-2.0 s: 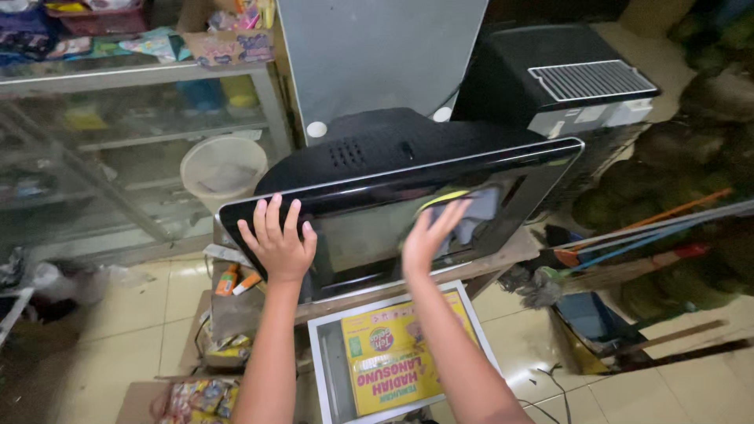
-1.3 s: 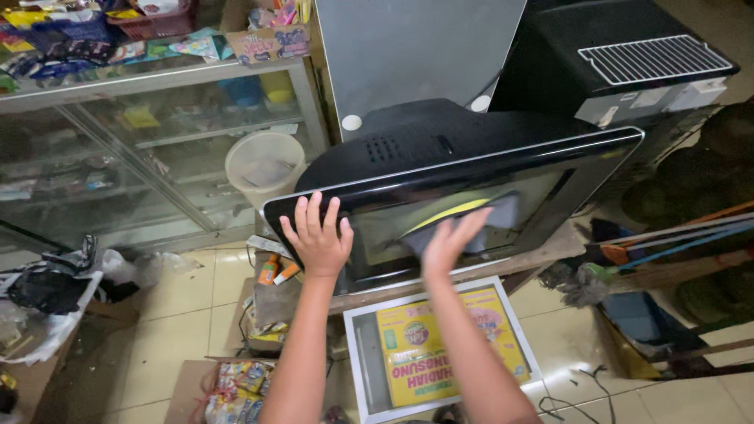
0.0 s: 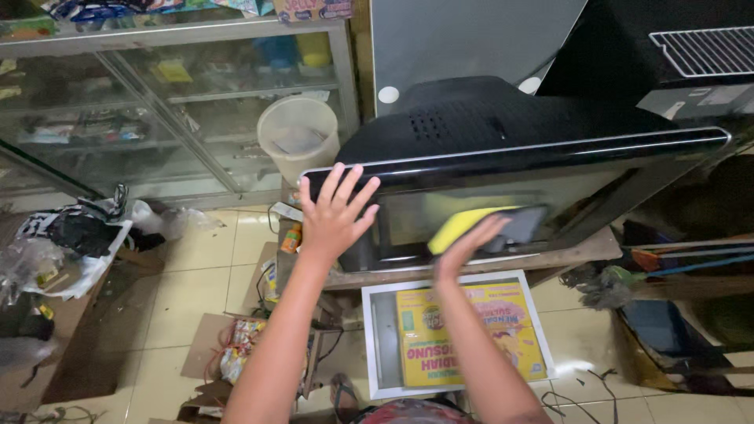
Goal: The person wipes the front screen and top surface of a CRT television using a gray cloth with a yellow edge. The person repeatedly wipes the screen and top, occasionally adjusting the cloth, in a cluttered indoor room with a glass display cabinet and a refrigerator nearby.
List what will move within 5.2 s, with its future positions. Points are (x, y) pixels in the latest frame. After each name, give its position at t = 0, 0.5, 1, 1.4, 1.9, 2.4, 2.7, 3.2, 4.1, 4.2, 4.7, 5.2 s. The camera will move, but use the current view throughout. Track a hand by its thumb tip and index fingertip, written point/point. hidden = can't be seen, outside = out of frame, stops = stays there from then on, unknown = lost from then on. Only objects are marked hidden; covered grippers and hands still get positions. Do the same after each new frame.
gray and yellow cleaning cloth: (489, 228) (428, 237) (463, 234) (489, 228) (493, 224) (493, 186) (501, 180) (404, 180) (395, 163) (398, 161) (512, 152) (572, 148)
left hand: (374, 206)/(374, 180) (373, 213)/(376, 189) (372, 212)/(379, 187) (367, 207)/(375, 187) (358, 200)/(358, 189) (364, 202)/(359, 180) (349, 213)/(349, 183) (345, 155)/(343, 127) (351, 130)/(339, 106) (350, 126)/(340, 105) (365, 140)/(346, 131) (439, 140)/(428, 115)
right hand: (483, 228)/(504, 223) (409, 239)/(440, 227) (446, 228)/(471, 226) (472, 211)/(498, 219) (451, 212)/(493, 214) (436, 209)/(475, 186) (465, 184)/(500, 157) (382, 195)/(375, 162) (355, 179)/(361, 140) (368, 179)/(374, 145) (493, 138)/(501, 119) (553, 124)/(570, 110)

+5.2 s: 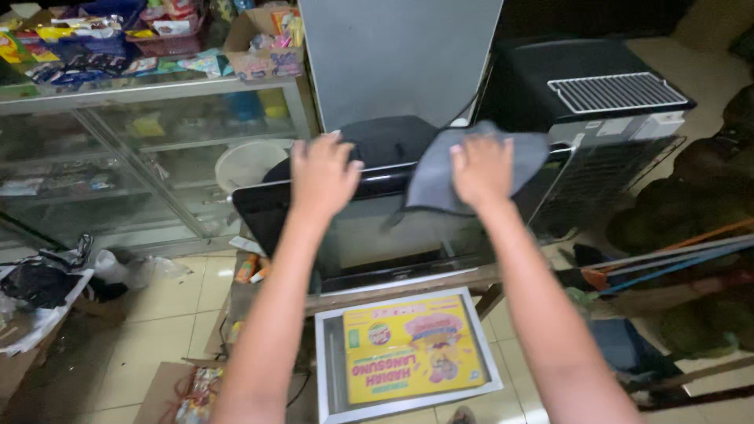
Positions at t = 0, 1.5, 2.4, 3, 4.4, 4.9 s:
gray and yellow cleaning cloth: (474, 170) (465, 167) (463, 167) (509, 162) (507, 177) (448, 163)
left hand: (357, 168)/(347, 148) (425, 142)/(418, 137) (414, 137)/(400, 145) (406, 136)/(394, 146) (397, 150)/(400, 157) (405, 150)/(405, 153)
right hand: (454, 151)/(468, 140) (437, 173)/(440, 148) (459, 140)/(459, 132) (533, 158)/(525, 147) (537, 171)/(513, 166) (474, 166)/(455, 164)

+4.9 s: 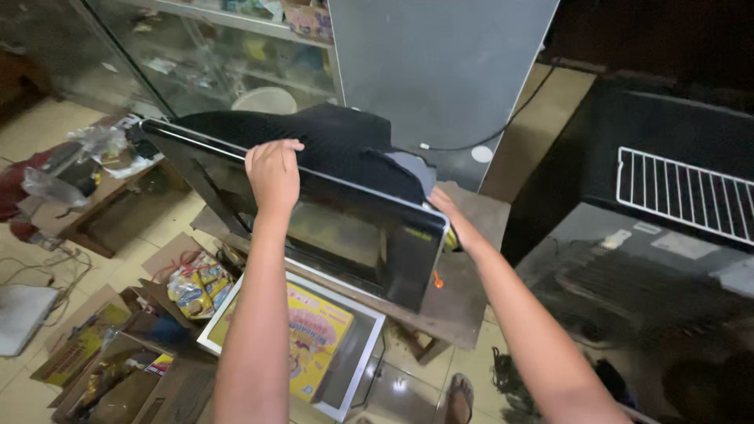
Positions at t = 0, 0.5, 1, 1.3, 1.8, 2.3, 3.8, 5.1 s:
gray and yellow cleaning cloth: (417, 183) (426, 192) (420, 198) (432, 193) (426, 191) (409, 177) (412, 188) (413, 177)
left hand: (289, 141)/(301, 145) (411, 223)/(399, 198) (405, 231)/(394, 206) (408, 232)/(400, 207) (405, 232)/(396, 206) (410, 226)/(391, 203) (424, 183)/(421, 171) (422, 177)/(423, 165)
right hand: (439, 199)/(429, 188) (419, 185)/(444, 156) (410, 202)/(400, 183) (427, 208)/(425, 189) (419, 182)/(415, 171) (397, 165)/(396, 157) (410, 173)/(406, 163) (411, 180)/(411, 174)

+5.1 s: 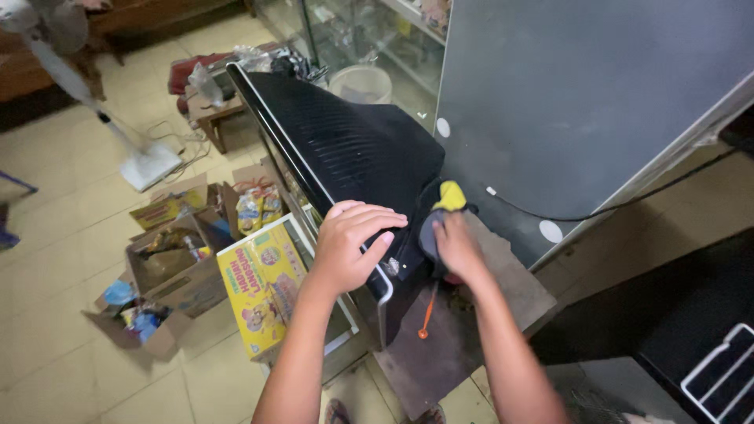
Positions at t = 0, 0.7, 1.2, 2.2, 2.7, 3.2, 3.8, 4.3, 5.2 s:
gray and yellow cleaning cloth: (442, 224) (429, 247) (435, 269) (436, 291) (440, 278) (433, 292) (426, 302) (436, 284) (449, 273)
left hand: (390, 237)/(399, 225) (382, 238)/(385, 233) (381, 235)/(386, 230) (389, 233)/(394, 229) (388, 234)/(395, 225) (385, 238)/(389, 230) (389, 236)/(395, 230) (389, 234)/(396, 229) (393, 239)/(400, 234)
right hand: (437, 225)/(443, 219) (427, 269)/(426, 264) (424, 284)/(434, 259) (421, 285)/(437, 267) (431, 277)/(439, 257) (429, 307)/(424, 290) (418, 306)/(423, 294) (426, 291)/(436, 275) (438, 280)/(448, 263)

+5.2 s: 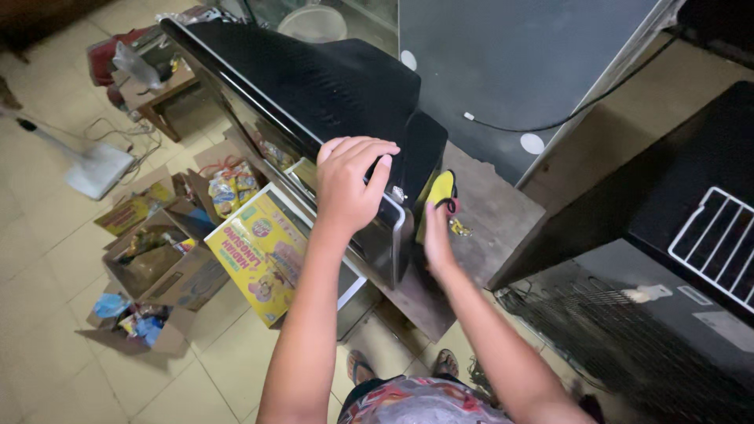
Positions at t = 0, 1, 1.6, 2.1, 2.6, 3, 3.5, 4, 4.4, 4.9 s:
gray and yellow cleaning cloth: (438, 198) (432, 149) (420, 170) (418, 176) (428, 171) (429, 155) (423, 173) (421, 142) (419, 151) (417, 179)
right hand: (430, 206)/(436, 189) (421, 122)/(426, 125) (416, 146)/(414, 138) (414, 175)/(412, 159) (429, 154)/(434, 142) (426, 125)/(424, 121) (424, 139)/(430, 126) (423, 130)/(421, 126) (417, 143)/(423, 127) (419, 169)/(418, 156)

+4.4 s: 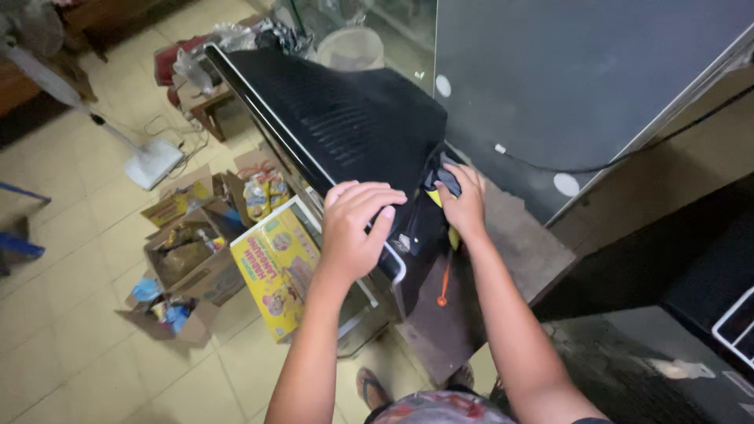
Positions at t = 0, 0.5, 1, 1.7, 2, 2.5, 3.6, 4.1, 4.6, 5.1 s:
gray and yellow cleaning cloth: (443, 193) (438, 220) (439, 217) (441, 219) (436, 252) (428, 284) (454, 208) (449, 190) (439, 240) (448, 240)
right hand: (442, 185)/(450, 169) (441, 210)/(442, 196) (444, 209)/(446, 193) (445, 205)/(450, 187) (442, 235)/(454, 216) (432, 282)/(433, 262) (467, 188)/(460, 174) (436, 184)/(443, 167) (445, 213)/(452, 191) (453, 224)/(440, 211)

